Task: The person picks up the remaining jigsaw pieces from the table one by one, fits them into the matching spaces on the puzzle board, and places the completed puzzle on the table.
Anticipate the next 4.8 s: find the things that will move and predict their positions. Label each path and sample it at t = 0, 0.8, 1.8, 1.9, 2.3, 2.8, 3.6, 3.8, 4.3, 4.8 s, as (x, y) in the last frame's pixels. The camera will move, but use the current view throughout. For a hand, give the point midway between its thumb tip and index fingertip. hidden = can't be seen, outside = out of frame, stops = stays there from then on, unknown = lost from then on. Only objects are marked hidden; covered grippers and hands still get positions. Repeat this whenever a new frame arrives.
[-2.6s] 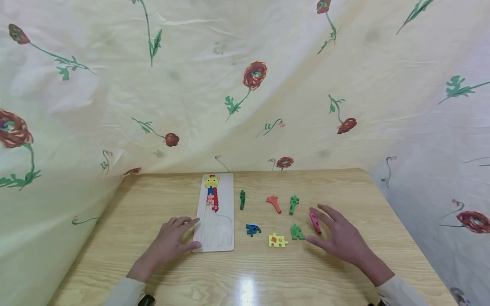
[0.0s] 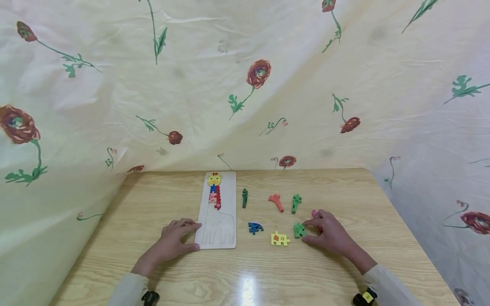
light green jigsaw piece: (299, 230) (288, 217) (249, 202) (247, 202) (235, 200) (221, 200) (212, 202) stops
right hand: (310, 234) (298, 220) (260, 205) (257, 204) (244, 202) (231, 202) (222, 205) stops

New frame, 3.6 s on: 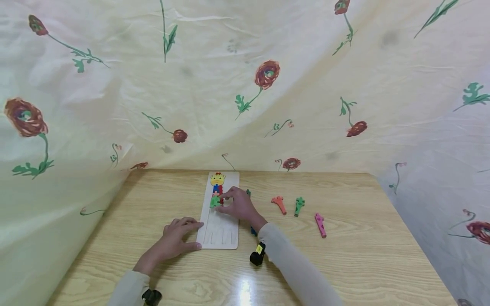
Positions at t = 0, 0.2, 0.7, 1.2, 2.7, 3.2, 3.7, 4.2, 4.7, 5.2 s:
right hand: (225, 205) (224, 206) (224, 205) (224, 205) (224, 206) (224, 207) (229, 202) (246, 200) (265, 210) (284, 225)

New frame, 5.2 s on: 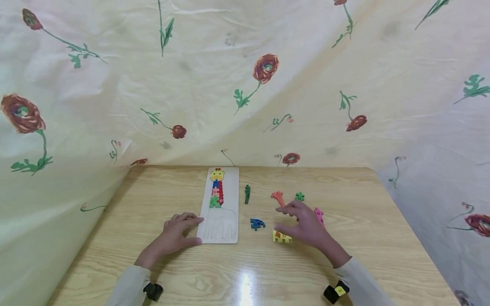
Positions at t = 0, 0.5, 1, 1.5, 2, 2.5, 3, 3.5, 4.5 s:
yellow jigsaw piece with orange spot: (281, 237) (281, 237) (281, 237) (281, 237) (280, 236) (280, 233) (276, 224) (265, 217) (239, 206)
right hand: (283, 220) (289, 231) (291, 237) (292, 238) (292, 239) (292, 237) (289, 228) (278, 220) (252, 209)

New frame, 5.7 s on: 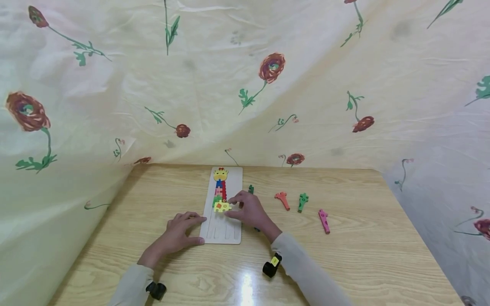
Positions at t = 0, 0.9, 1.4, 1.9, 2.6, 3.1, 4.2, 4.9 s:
right hand: (234, 209) (230, 210) (230, 210) (229, 211) (229, 210) (230, 208) (265, 213) (270, 225)

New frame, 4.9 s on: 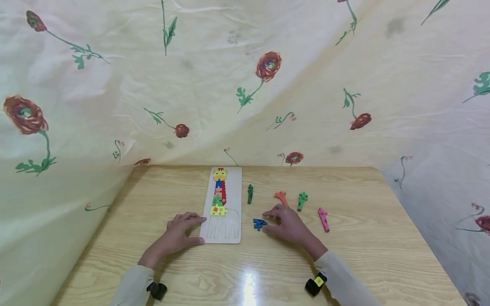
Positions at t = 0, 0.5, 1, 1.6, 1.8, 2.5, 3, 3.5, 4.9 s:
dark blue curved jigsaw piece: (260, 224) (260, 224) (260, 223) (262, 222) (261, 219) (254, 212) (246, 209) (237, 206) (232, 209)
right hand: (270, 223) (270, 224) (270, 224) (271, 224) (270, 221) (263, 214) (255, 212) (246, 209) (240, 212)

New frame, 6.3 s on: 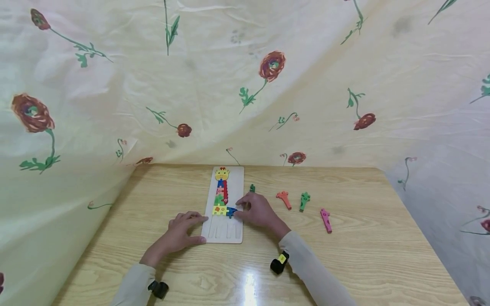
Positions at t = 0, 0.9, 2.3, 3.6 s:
right hand: (243, 210) (301, 200) (335, 220) (336, 219)

